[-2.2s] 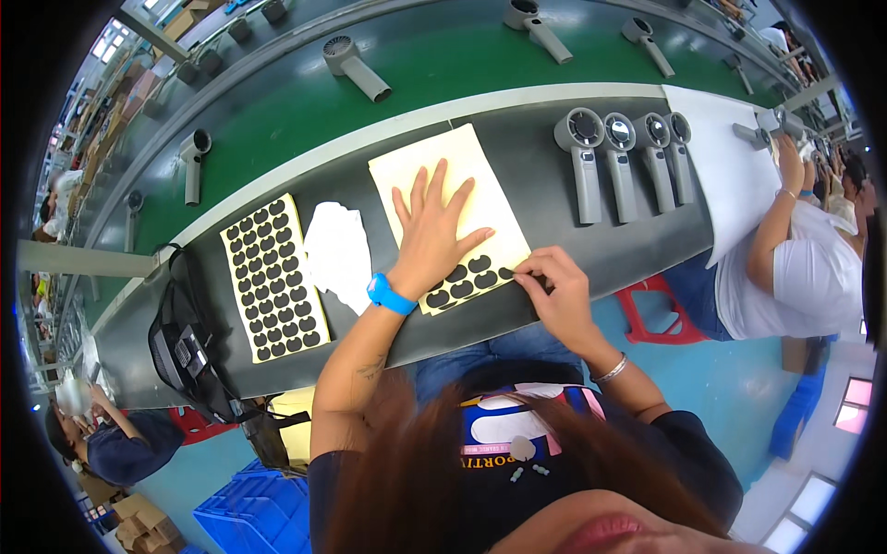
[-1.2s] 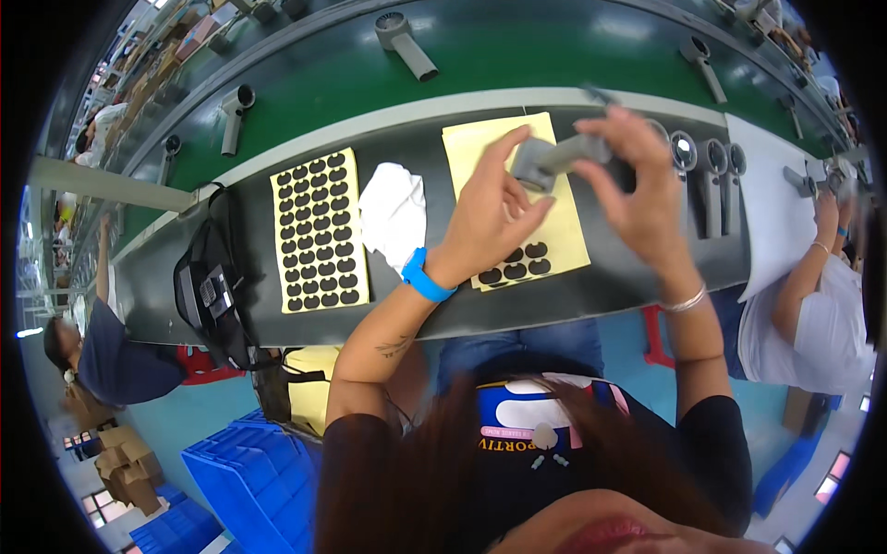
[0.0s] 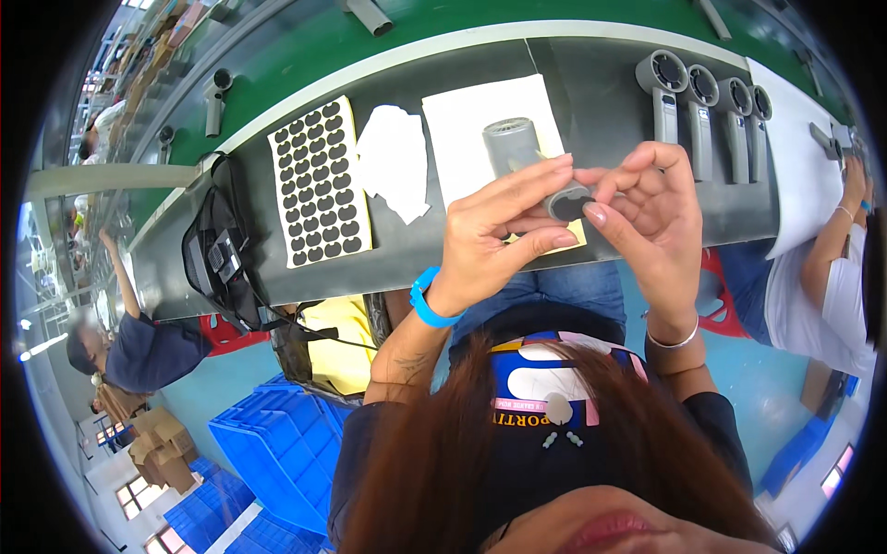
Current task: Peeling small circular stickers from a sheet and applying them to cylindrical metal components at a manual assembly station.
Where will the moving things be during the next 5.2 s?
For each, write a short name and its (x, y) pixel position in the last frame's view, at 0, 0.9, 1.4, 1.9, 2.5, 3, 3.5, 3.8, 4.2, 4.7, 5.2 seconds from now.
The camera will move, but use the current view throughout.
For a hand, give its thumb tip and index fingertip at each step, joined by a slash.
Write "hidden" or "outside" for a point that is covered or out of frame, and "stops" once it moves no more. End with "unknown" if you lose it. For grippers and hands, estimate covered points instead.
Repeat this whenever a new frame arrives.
gray handheld fan: (529, 166) (533, 152) (539, 144) (552, 146) (539, 155) (460, 9) outside (389, 1) stops
gray handheld fan: (712, 17) (712, 17) (712, 17) (712, 17) (712, 17) (712, 17) (712, 17) (712, 17) (712, 17) outside (544, 61)
black oval sticker: (570, 208) (571, 208) (573, 206) (574, 213) (568, 216) (505, 99) hidden hidden hidden hidden hidden
black oval sticker: (545, 187) (545, 187) (545, 187) (545, 187) (545, 187) (545, 187) (545, 187) (545, 187) (541, 212) hidden hidden
left hand: (562, 240)/(565, 174) (558, 225)/(565, 174) (556, 219)/(565, 180) (557, 216)/(567, 184) (556, 217)/(566, 188) (521, 111)/(504, 76) (497, 27)/outside (533, 180)/(535, 124) (540, 165)/(539, 109) (543, 170)/(540, 113) (526, 126)/(494, 51)
right hand: (591, 207)/(624, 163) (591, 208)/(627, 166) (587, 212)/(626, 169) (587, 218)/(620, 174) (587, 219)/(612, 166) (562, 170)/(571, 140) (568, 166)/(568, 149) (554, 217)/(551, 204) (559, 211)/(562, 203) (617, 0)/outside (585, 51)/outside

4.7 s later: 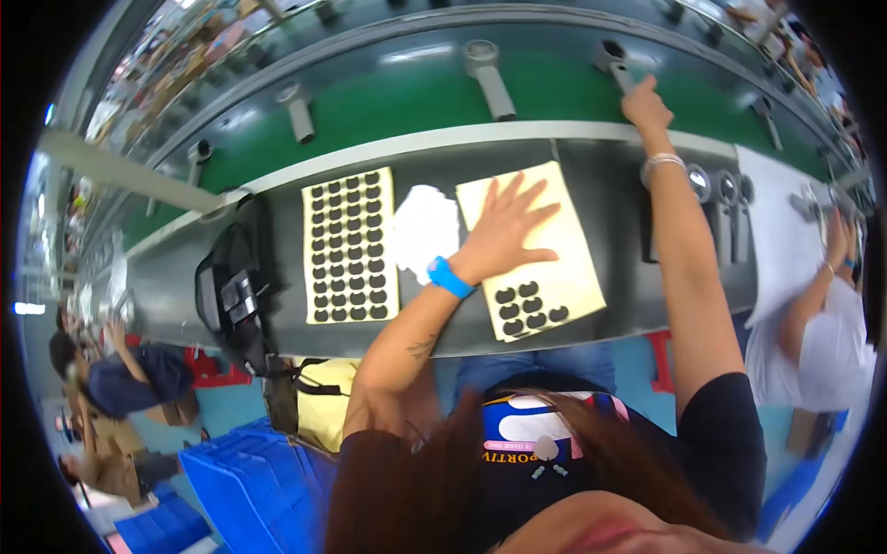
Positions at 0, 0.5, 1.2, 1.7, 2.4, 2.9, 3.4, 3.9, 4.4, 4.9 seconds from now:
gray handheld fan: (619, 71) (573, 179) (582, 257) (592, 253) (594, 254) (600, 254) (606, 257) (607, 266) (604, 259) (511, 69)
black oval sticker: hidden hidden (616, 299) (616, 298) (616, 300) (619, 299) (621, 300) (617, 308) (588, 279) (532, 97)
left hand: (554, 259)/(556, 207) (551, 224)/(534, 155) (572, 302)/(594, 264) (581, 313)/(595, 268) (578, 306)/(594, 272) (579, 306)/(595, 274) (581, 305)/(595, 275) (580, 311)/(597, 282) (561, 282)/(571, 249) (548, 105)/(536, 89)
right hand: (628, 97)/(645, 85) (610, 164)/(639, 107) (619, 297)/(645, 260) (617, 299)/(644, 262) (618, 299)/(646, 263) (616, 299)/(644, 262) (615, 301)/(644, 263) (616, 306)/(640, 270) (599, 292)/(611, 233) (545, 276)/(551, 236)

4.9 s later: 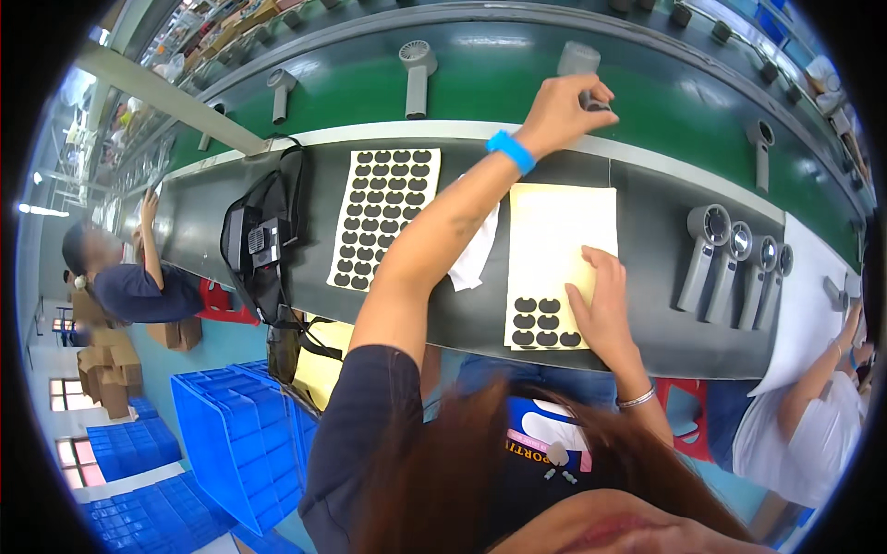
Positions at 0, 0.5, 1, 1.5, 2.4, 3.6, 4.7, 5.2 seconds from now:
gray handheld fan: (417, 78) (417, 78) (393, 59) (403, 96) stops
gray handheld fan: (761, 152) (761, 152) (761, 152) (761, 152) (692, 146) (609, 317) (626, 315) (630, 316)
black oval sticker: (549, 306) (549, 306) (549, 306) (582, 306) (769, 100) (688, 422) (711, 399) (717, 399)
left hand: (611, 119)/(603, 100) (462, 114)/(454, 90) (396, 94)/(398, 67) (534, 321)/(560, 247) (551, 305)/(564, 234) (588, 353)/(610, 317) stops
right hand: (572, 287)/(586, 250) (586, 267)/(597, 238) (588, 270)/(593, 250) (561, 294)/(568, 286) (716, 136)/(754, 109) (626, 354)/(661, 314) stops

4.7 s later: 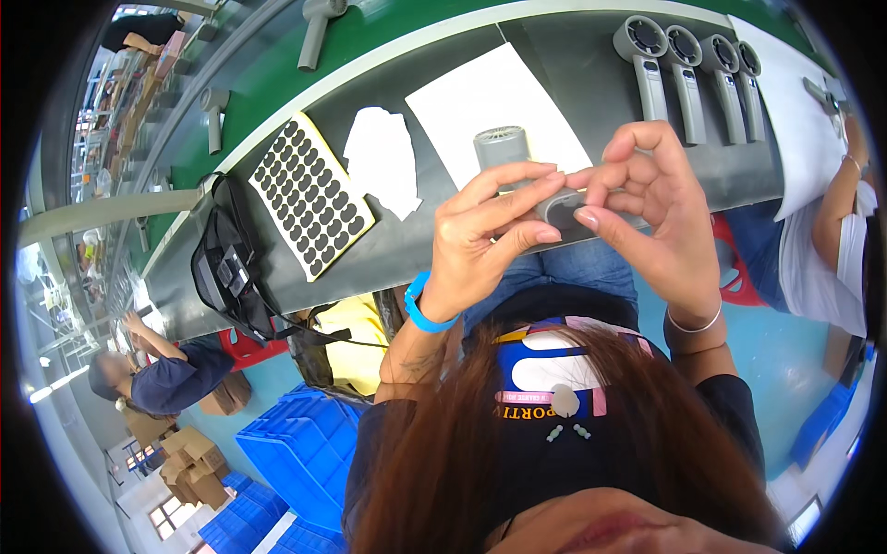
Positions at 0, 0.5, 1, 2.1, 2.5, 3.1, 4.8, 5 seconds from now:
gray handheld fan: (514, 161) (515, 160) (516, 163) (431, 96) outside outside stops
gray handheld fan: (646, 65) (646, 65) (646, 65) (646, 65) (646, 65) (654, 75) (409, 137) (413, 142)
black oval sticker: (479, 188) (479, 188) (479, 188) (479, 188) (479, 188) hidden (521, 139) (562, 135)
left hand: (553, 229)/(556, 181) (552, 230)/(559, 183) (559, 232)/(564, 183) (469, 150)/(465, 122) (525, 200)/(496, 126) (509, 120)/(533, 81) (437, 103)/(451, 96) (491, 148)/(470, 100)
right hand: (584, 217)/(608, 153) (584, 217)/(604, 153) (606, 213)/(625, 155) (502, 138)/(463, 113) outside (662, 125)/(681, 119) (548, 138)/(552, 130) (594, 134)/(610, 100)

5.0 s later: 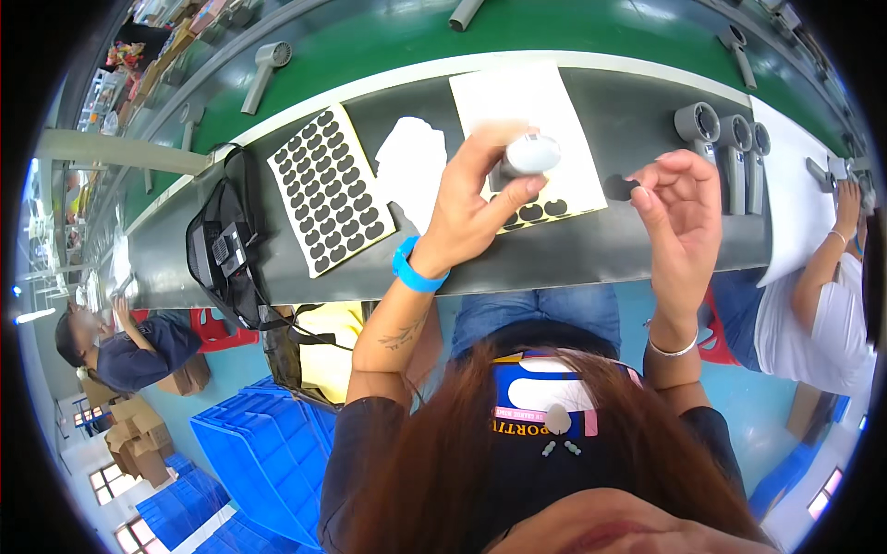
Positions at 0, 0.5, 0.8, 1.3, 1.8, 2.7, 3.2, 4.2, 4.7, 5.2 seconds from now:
gray handheld fan: (521, 162) (530, 206) (529, 209) (525, 206) (532, 203) (548, 214) (528, 193) (541, 7) outside outside
gray handheld fan: (739, 55) (739, 55) (739, 55) (739, 55) (739, 55) (739, 55) (739, 55) (739, 55) (739, 55) (665, 10)
black oval sticker: (621, 187) (572, 235) (562, 246) (559, 247) (558, 247) (561, 255) (545, 233) hidden hidden hidden
black oval sticker: (537, 234) (537, 234) (537, 234) (537, 234) (537, 234) (537, 234) (537, 234) (537, 234) (528, 189) hidden
left hand: (538, 183)/(529, 135) (534, 244)/(552, 202) (540, 263)/(553, 213) (543, 269)/(553, 213) (543, 266)/(551, 216) (547, 260)/(557, 223) (526, 237)/(535, 197) (515, 218)/(504, 161) stops
right hand: (633, 190)/(652, 163) (593, 237)/(618, 199) (583, 250)/(608, 209) (581, 250)/(609, 208) (579, 250)/(608, 209) (584, 252)/(615, 206) (585, 229)/(587, 178) (561, 23)/outside (542, 195)/(545, 185) (638, 49)/(661, 33)

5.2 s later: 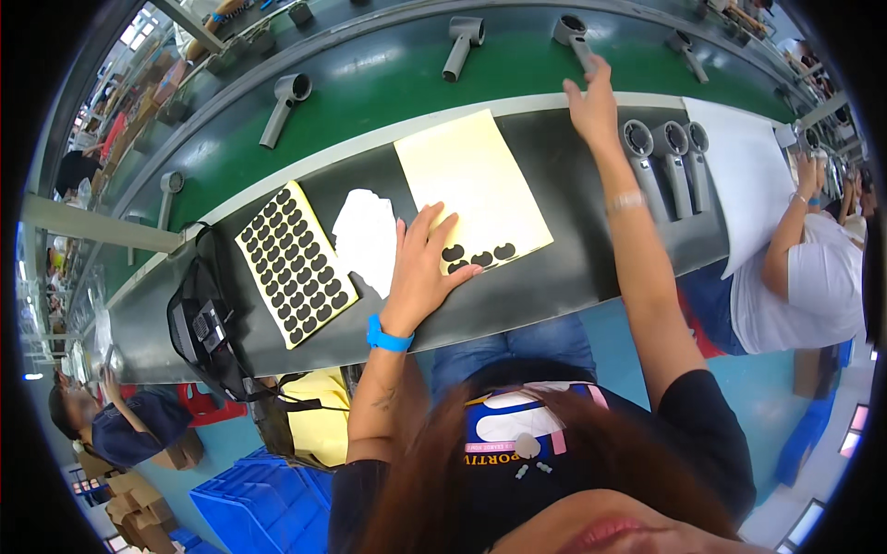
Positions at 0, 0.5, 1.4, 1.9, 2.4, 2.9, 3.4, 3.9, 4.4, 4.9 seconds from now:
gray handheld fan: (578, 44) (559, 44) (488, 213) (488, 213) (488, 213) (475, 191) (457, 238) (456, 244) (461, 249) (462, 249)
black oval sticker: hidden hidden hidden hidden hidden (502, 105) (516, 199) (501, 278) (502, 285) (502, 287)
left hand: (473, 271)/(452, 219) (446, 257)/(418, 208) outside/(106, 505) (212, 546)/(118, 503) (301, 396)/(169, 255) (456, 248)/(439, 200) (472, 253)/(454, 213) (477, 285)/(474, 245) (492, 311)/(492, 260) (492, 307)/(495, 263)
right hand: (564, 85)/(585, 63) (589, 43)/(620, 15) (812, 280)/(820, 245) (792, 372)/(810, 335) (542, 202)/(546, 139) (498, 193)/(522, 117) (537, 235)/(542, 201) (528, 283)/(548, 227) (526, 290)/(544, 241) (524, 291)/(546, 243)

